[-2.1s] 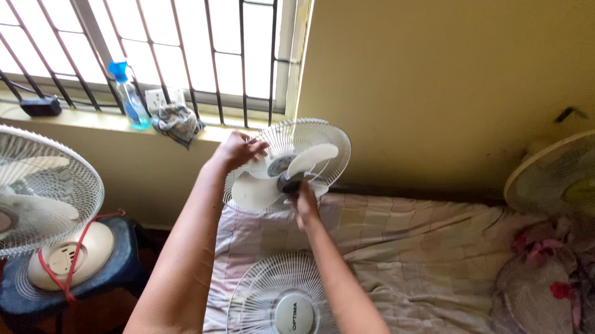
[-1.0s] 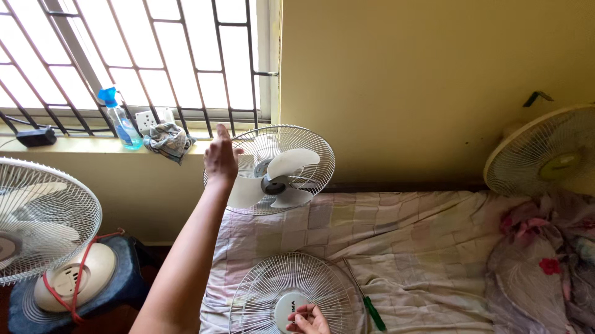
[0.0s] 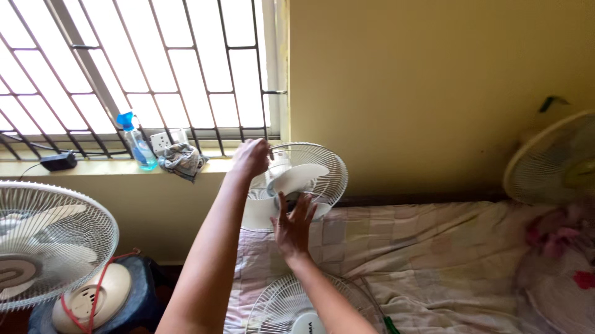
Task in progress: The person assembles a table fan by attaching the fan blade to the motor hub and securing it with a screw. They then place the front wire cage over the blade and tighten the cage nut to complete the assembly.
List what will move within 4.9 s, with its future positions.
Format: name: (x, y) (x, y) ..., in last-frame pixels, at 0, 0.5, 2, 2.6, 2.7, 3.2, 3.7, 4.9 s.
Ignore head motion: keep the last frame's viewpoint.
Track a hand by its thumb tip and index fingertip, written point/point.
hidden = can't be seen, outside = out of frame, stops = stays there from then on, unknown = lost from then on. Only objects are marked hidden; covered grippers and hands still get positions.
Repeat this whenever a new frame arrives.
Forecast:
left hand: (257, 156)/(270, 157) (264, 155)/(271, 156) (270, 167)/(272, 163) (275, 160)/(260, 163) (274, 159)/(261, 163) (272, 160)/(256, 165) (278, 159)/(267, 158) (265, 161)/(272, 159)
right hand: (269, 214)/(283, 191) (271, 200)/(283, 194) (286, 194)/(289, 186) (281, 191)/(285, 188) (283, 192)/(286, 190) (284, 196)/(286, 191) (275, 191)/(277, 191) (298, 200)/(298, 190)

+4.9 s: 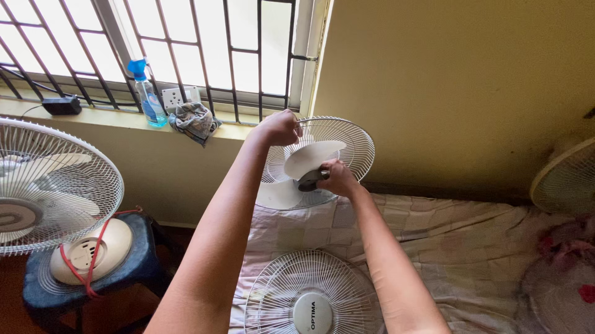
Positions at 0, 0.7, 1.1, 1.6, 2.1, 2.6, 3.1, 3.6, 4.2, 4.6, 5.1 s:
white table fan body with rear wire cage: (312, 160) (317, 162) (318, 161) (320, 162) (319, 162) (320, 162) (311, 162) (308, 160) (304, 163) (301, 161) (296, 161)
left hand: (290, 138)/(297, 137) (292, 137)/(298, 137) (290, 135)/(294, 136) (289, 129)/(285, 132) (291, 130)/(287, 131) (291, 133)/(287, 130) (289, 133)/(288, 133) (289, 133)/(289, 135) (280, 132)/(284, 135) (277, 131)/(283, 133) (276, 128)/(281, 134)
right hand: (318, 184)/(318, 174) (310, 191)/(311, 183) (311, 190)/(313, 186) (308, 191)/(307, 181) (306, 191)/(309, 178) (307, 190)/(310, 179) (310, 186)/(305, 177) (306, 183)/(299, 175) (307, 193)/(311, 188) (307, 182)/(308, 182) (308, 176)/(310, 180)

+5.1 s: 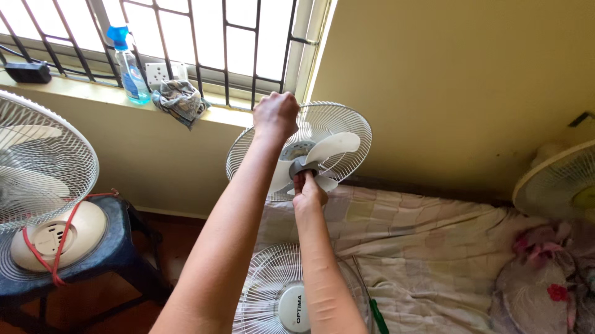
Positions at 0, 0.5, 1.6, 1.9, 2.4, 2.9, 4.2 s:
white three-blade fan propeller with grey hub: (303, 169) (304, 171) (308, 171) (309, 172) (316, 173) stops
white table fan body with rear wire cage: (299, 150) (300, 153) (311, 154) (313, 156) (316, 157) (316, 153) (319, 151)
green-handled screwdriver: (371, 298) (371, 298) (371, 298) (371, 298) (369, 305) (346, 262) (323, 218)
left hand: (280, 113)/(286, 120) (283, 119)/(287, 118) (315, 154)/(314, 149) (315, 152)/(313, 147) (310, 150)/(314, 142) (309, 143)/(310, 137) (310, 144)/(310, 140)
right hand: (307, 168)/(308, 172) (306, 168)/(306, 174) (304, 171)/(304, 175) (303, 177)/(305, 179) (376, 319)/(383, 311) (355, 268)/(353, 260) (327, 227)/(326, 215)

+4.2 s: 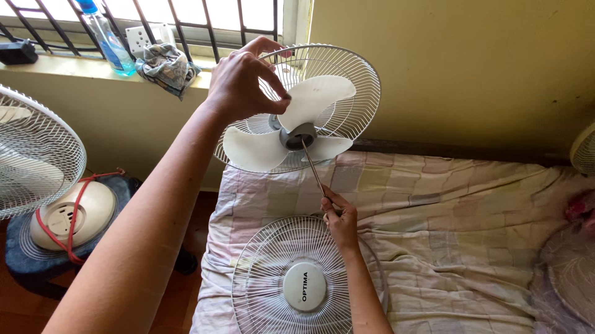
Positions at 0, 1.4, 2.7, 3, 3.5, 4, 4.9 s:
green-handled screwdriver: (322, 188) (320, 188) (308, 188) (316, 181) (327, 183) (324, 180) (301, 161)
left hand: (285, 102)/(282, 97) (283, 101)/(282, 94) (278, 105)/(276, 98) (274, 108)/(273, 103) (277, 105)/(277, 98) (279, 107)/(279, 99) (276, 112)/(277, 100)
right hand: (322, 199)/(321, 186) (321, 200)/(320, 186) (311, 199)/(305, 187) (318, 194)/(320, 178) (330, 198)/(332, 183) (338, 195)/(334, 173) (314, 163)/(325, 168)

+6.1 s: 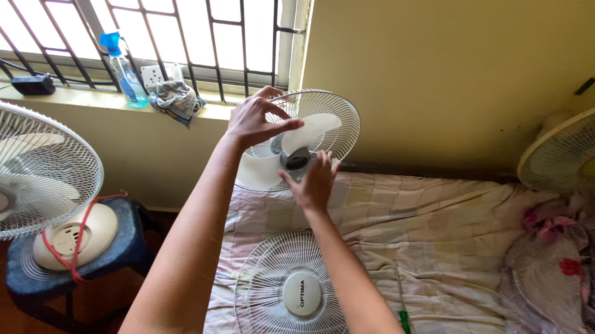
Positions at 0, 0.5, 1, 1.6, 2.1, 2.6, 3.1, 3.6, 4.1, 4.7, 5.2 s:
left hand: (301, 132)/(286, 124) (279, 108)/(267, 99) (273, 118)/(278, 106) (253, 117)/(273, 111) (258, 116)/(274, 112) (280, 105)/(269, 104) (283, 104)/(264, 117) (280, 114)/(270, 112) (251, 121)/(268, 103) (262, 118)/(272, 113) (254, 119)/(268, 114)
right hand: (281, 169)/(317, 150) (279, 163)/(306, 148) (280, 163)/(307, 150) (281, 159)/(298, 158) (278, 161)/(301, 157) (281, 167)/(309, 142) (268, 203)/(273, 192) (288, 157)/(299, 141) (276, 191)/(277, 179) (296, 157)/(302, 142) (278, 163)/(303, 150)

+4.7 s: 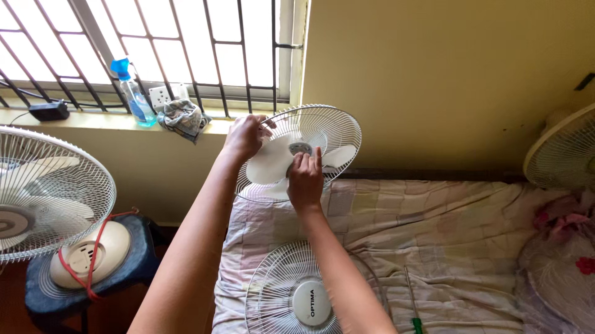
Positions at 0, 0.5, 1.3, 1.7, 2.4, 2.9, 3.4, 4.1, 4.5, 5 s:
white three-blade fan propeller with grey hub: (299, 167) (299, 167) (299, 162) (300, 171) (326, 173) (326, 170) (322, 168) (315, 173) (305, 160) (304, 183)
white table fan body with rear wire cage: (298, 151) (297, 153) (292, 141) (292, 143) (292, 128) (295, 127) (295, 133) (296, 138) (302, 144) (311, 144)
left hand: (264, 132)/(273, 127) (256, 134)/(269, 128) (269, 145)/(277, 137) (279, 156)/(278, 151) (300, 144)/(306, 129) (300, 142)/(312, 124) (303, 144)/(316, 127) (298, 147)/(311, 135) (298, 142)/(306, 137) (292, 133)/(310, 131)
right hand: (298, 168)/(304, 153) (281, 175)/(305, 161) (285, 176)/(305, 157) (282, 179)/(304, 161) (301, 186)/(311, 171) (297, 185)/(310, 171) (295, 188)/(310, 162) (294, 184)/(306, 178) (292, 200)/(312, 173) (314, 178)/(299, 182)

